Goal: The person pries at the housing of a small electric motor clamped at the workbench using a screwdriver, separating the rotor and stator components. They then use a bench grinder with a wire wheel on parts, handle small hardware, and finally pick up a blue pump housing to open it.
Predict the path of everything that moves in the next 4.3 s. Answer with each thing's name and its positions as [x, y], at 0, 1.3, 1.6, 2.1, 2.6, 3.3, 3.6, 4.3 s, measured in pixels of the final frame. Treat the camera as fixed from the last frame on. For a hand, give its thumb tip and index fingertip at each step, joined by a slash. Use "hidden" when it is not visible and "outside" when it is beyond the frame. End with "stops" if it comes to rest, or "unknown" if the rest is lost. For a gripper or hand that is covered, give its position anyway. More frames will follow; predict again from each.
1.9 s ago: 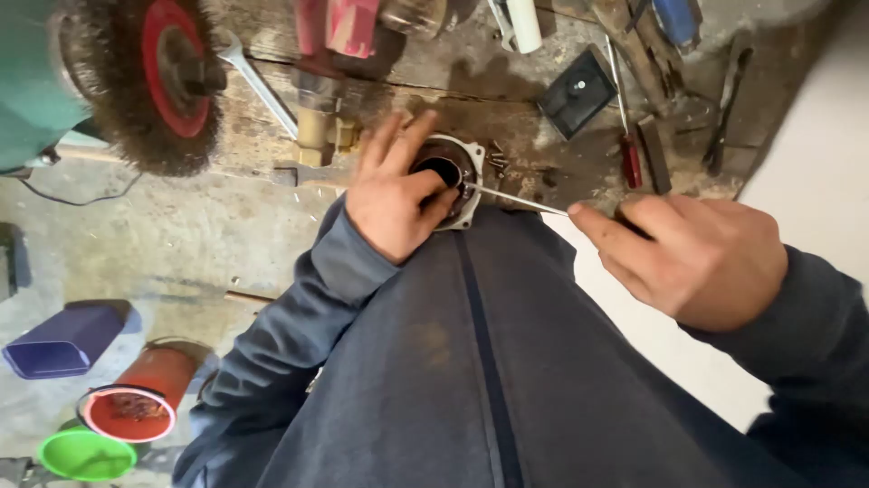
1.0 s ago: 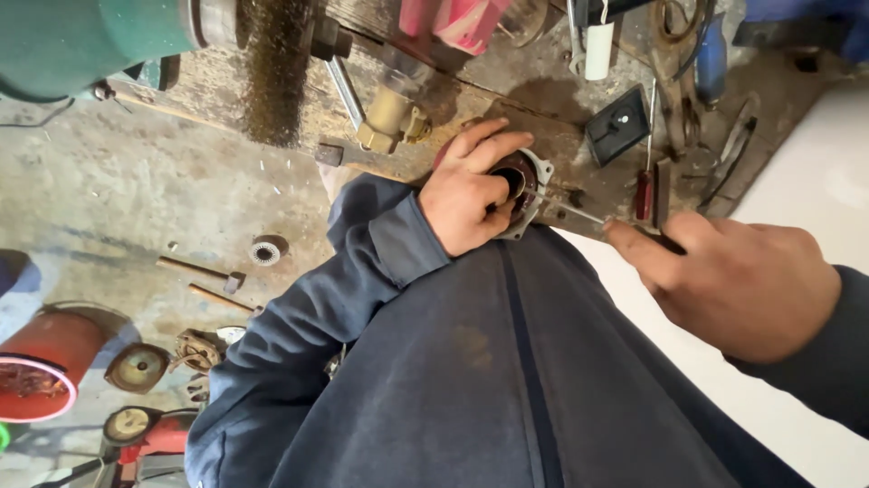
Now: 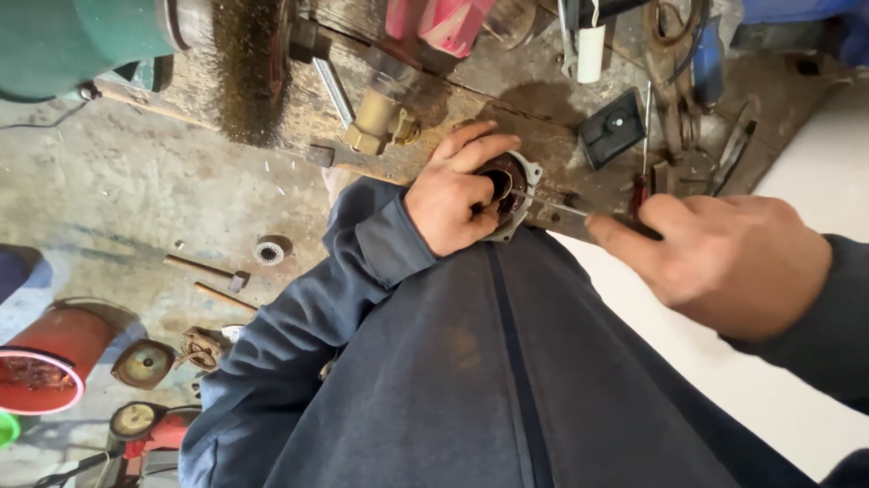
long screwdriver with dark handle: [585, 216] [582, 209] [562, 201] [590, 207] [574, 220] [572, 222] [581, 222] [591, 225]
left hand: [486, 218]/[485, 205] [500, 211]/[493, 186] [504, 199]/[497, 181] [502, 200]/[492, 192] [497, 208]/[486, 201] [493, 205]/[488, 199] [495, 204]/[486, 198] [518, 211]/[498, 195]
right hand: [643, 245]/[602, 220] [647, 241]/[592, 213] [621, 238]/[574, 202] [652, 237]/[596, 210] [621, 266]/[583, 220] [628, 261]/[575, 223] [646, 259]/[586, 224] [647, 263]/[596, 223]

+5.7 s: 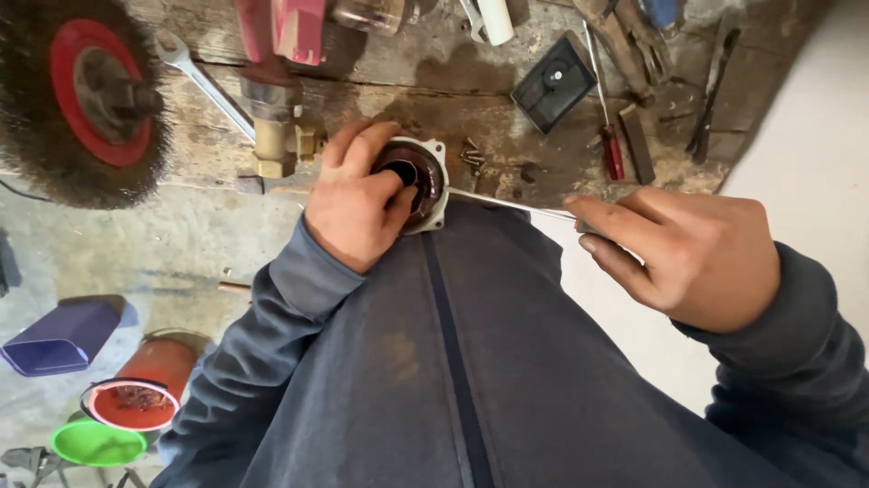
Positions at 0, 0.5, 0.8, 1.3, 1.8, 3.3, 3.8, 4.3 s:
long screwdriver with dark handle: [558, 213] [497, 209] [457, 205] [443, 179] [461, 183] [519, 204] [495, 219] [455, 197]
electric motor housing with copper stator: [405, 184] [412, 184] [412, 181] [401, 171] [387, 179] [406, 184] [406, 184] [408, 167]
left hand: [408, 195]/[398, 185] [412, 199]/[403, 185] [411, 200]/[403, 185] [411, 198]/[400, 181] [383, 177]/[384, 136] [387, 189]/[394, 174] [395, 197]/[391, 187] [405, 196]/[403, 185]
right hand: [587, 239]/[569, 208] [556, 248]/[511, 211] [514, 249]/[470, 202] [476, 206]/[434, 178] [477, 197]/[456, 169] [539, 222]/[545, 195] [549, 250]/[516, 210] [500, 223]/[477, 185]

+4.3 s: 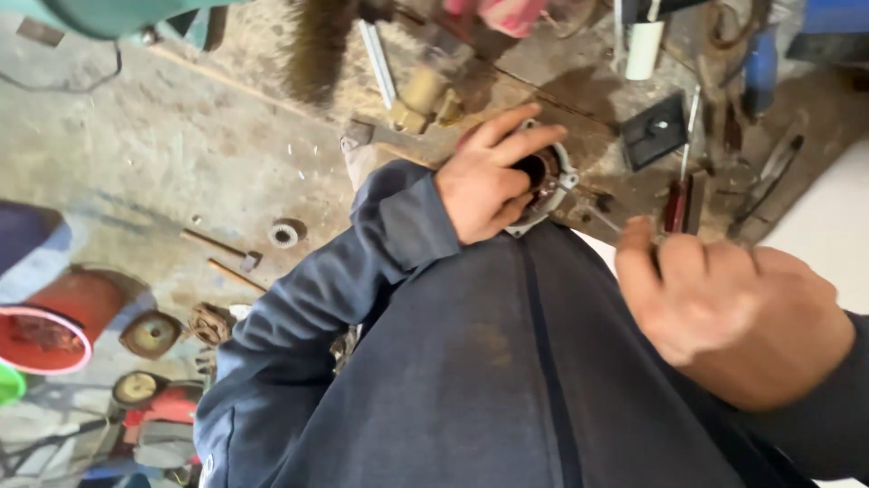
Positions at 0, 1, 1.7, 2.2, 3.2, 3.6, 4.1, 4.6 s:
long screwdriver with dark handle: [618, 229] [662, 242] [683, 257] [638, 249] [632, 242] [629, 242] [622, 238] [656, 257]
electric motor housing with copper stator: [530, 179] [526, 190] [551, 187] [546, 186] [547, 182] [544, 181] [535, 194] [541, 185]
left hand: [515, 204]/[518, 194] [515, 208]/[519, 198] [551, 210]/[539, 190] [539, 207]/[532, 198] [555, 210]/[538, 196] [544, 208]/[536, 198] [532, 216]/[533, 197] [540, 208]/[538, 183]
right hand: [660, 267]/[647, 226] [696, 279]/[699, 242] [701, 286]/[718, 260] [679, 298]/[666, 242] [671, 302]/[654, 237] [670, 283]/[646, 240] [635, 263]/[634, 232] [677, 285]/[681, 253]

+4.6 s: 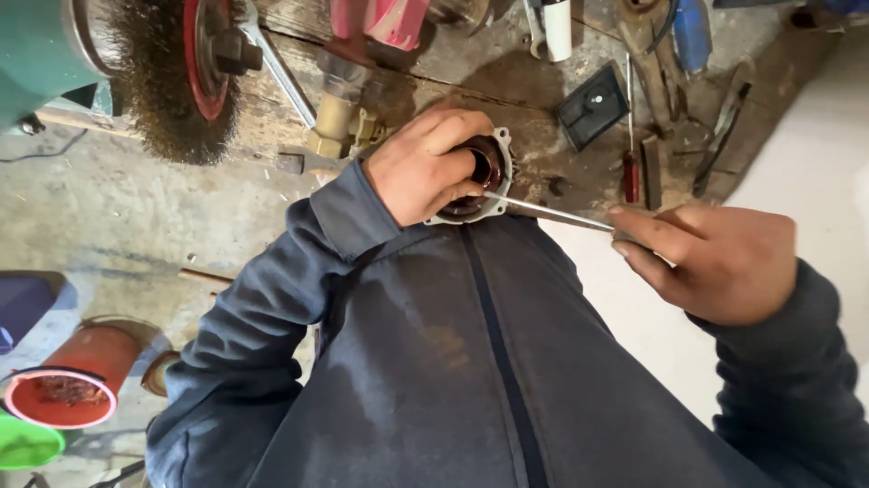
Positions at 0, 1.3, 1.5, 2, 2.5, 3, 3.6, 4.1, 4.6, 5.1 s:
long screwdriver with dark handle: [595, 224] [600, 208] [600, 210] [583, 214] [531, 209] [538, 216] [543, 223] [605, 218] [592, 210] [540, 206]
electric motor housing with copper stator: [468, 174] [465, 160] [465, 162] [466, 161] [457, 159] [463, 170] [469, 170] [471, 171] [467, 179] [465, 180]
left hand: [473, 197]/[465, 173] [464, 208]/[456, 170] [467, 190]/[455, 164] [464, 186]/[447, 170] [462, 185]/[452, 166] [476, 198]/[451, 176] [458, 212]/[466, 202] [475, 211]/[463, 193] [474, 213]/[468, 199] [467, 226]/[465, 207]
right hand: [621, 248]/[616, 216] [631, 234]/[628, 194] [636, 234]/[631, 199] [623, 248]/[610, 202] [572, 256]/[543, 208] [564, 232]/[540, 213] [549, 240]/[541, 210] [639, 243]/[624, 207] [636, 241]/[615, 200] [581, 265]/[555, 207]

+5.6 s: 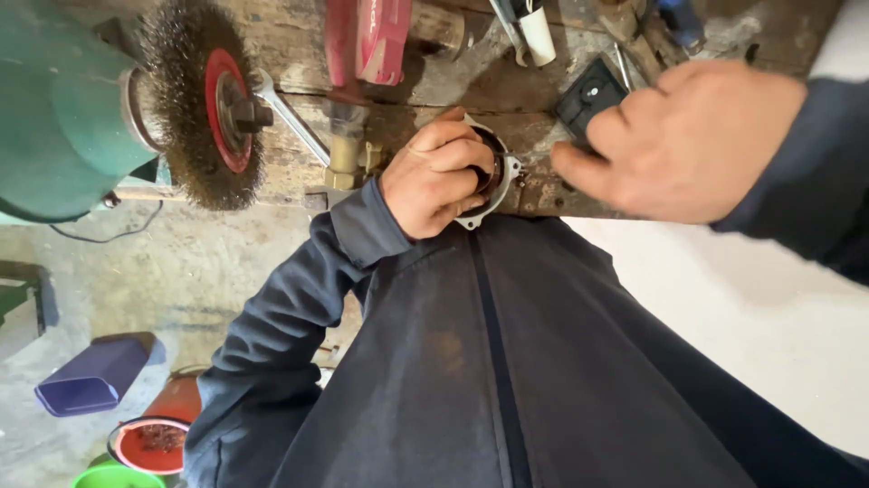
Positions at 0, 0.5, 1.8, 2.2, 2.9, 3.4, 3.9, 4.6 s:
long screwdriver with dark handle: [550, 155] [541, 157] [567, 138] [597, 139] [570, 170] [614, 174] [623, 129] [594, 140]
electric motor housing with copper stator: [468, 168] [466, 178] [473, 165] [470, 157] [481, 167] [479, 156] [487, 150] [488, 155]
left hand: [478, 210]/[474, 194] [475, 219]/[467, 206] [490, 189]/[478, 173] [484, 183]/[465, 171] [469, 166]/[452, 161] [498, 208]/[478, 190] [492, 205]/[482, 147] [498, 205]/[487, 108]
right hand: [618, 169]/[565, 140] [620, 164]/[553, 146] [629, 152]/[574, 124] [648, 157]/[596, 134] [590, 180]/[576, 155] [637, 193]/[635, 155] [682, 141]/[656, 114] [654, 150]/[620, 128]

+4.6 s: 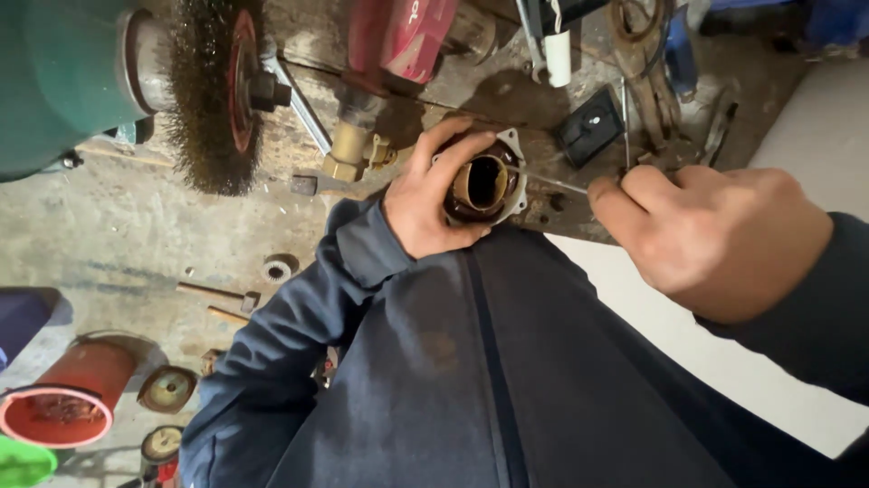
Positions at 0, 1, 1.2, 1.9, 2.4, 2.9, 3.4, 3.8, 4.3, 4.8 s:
long screwdriver with dark handle: [585, 191] [549, 214] [545, 208] [586, 153] [605, 175] [609, 233] [596, 232] [593, 235] [598, 258] [587, 259]
electric motor housing with copper stator: [479, 182] [471, 188] [467, 188] [491, 179] [480, 213] [482, 204] [477, 203] [477, 205] [485, 213] [483, 213]
left hand: [481, 231]/[486, 138] [465, 239]/[469, 147] [461, 239]/[467, 147] [486, 234]/[487, 133] [475, 262]/[480, 165] [486, 254]/[444, 148] [474, 253]/[456, 142] [477, 265]/[470, 149] [470, 224]/[480, 157] [463, 224]/[475, 155]
right hand: [639, 211]/[611, 185] [582, 253]/[564, 219] [577, 238]/[565, 206] [632, 192]/[606, 166] [638, 191]/[624, 158] [646, 262]/[635, 237] [662, 268]/[622, 238] [649, 263]/[620, 237] [626, 292]/[618, 263] [618, 293]/[610, 265]

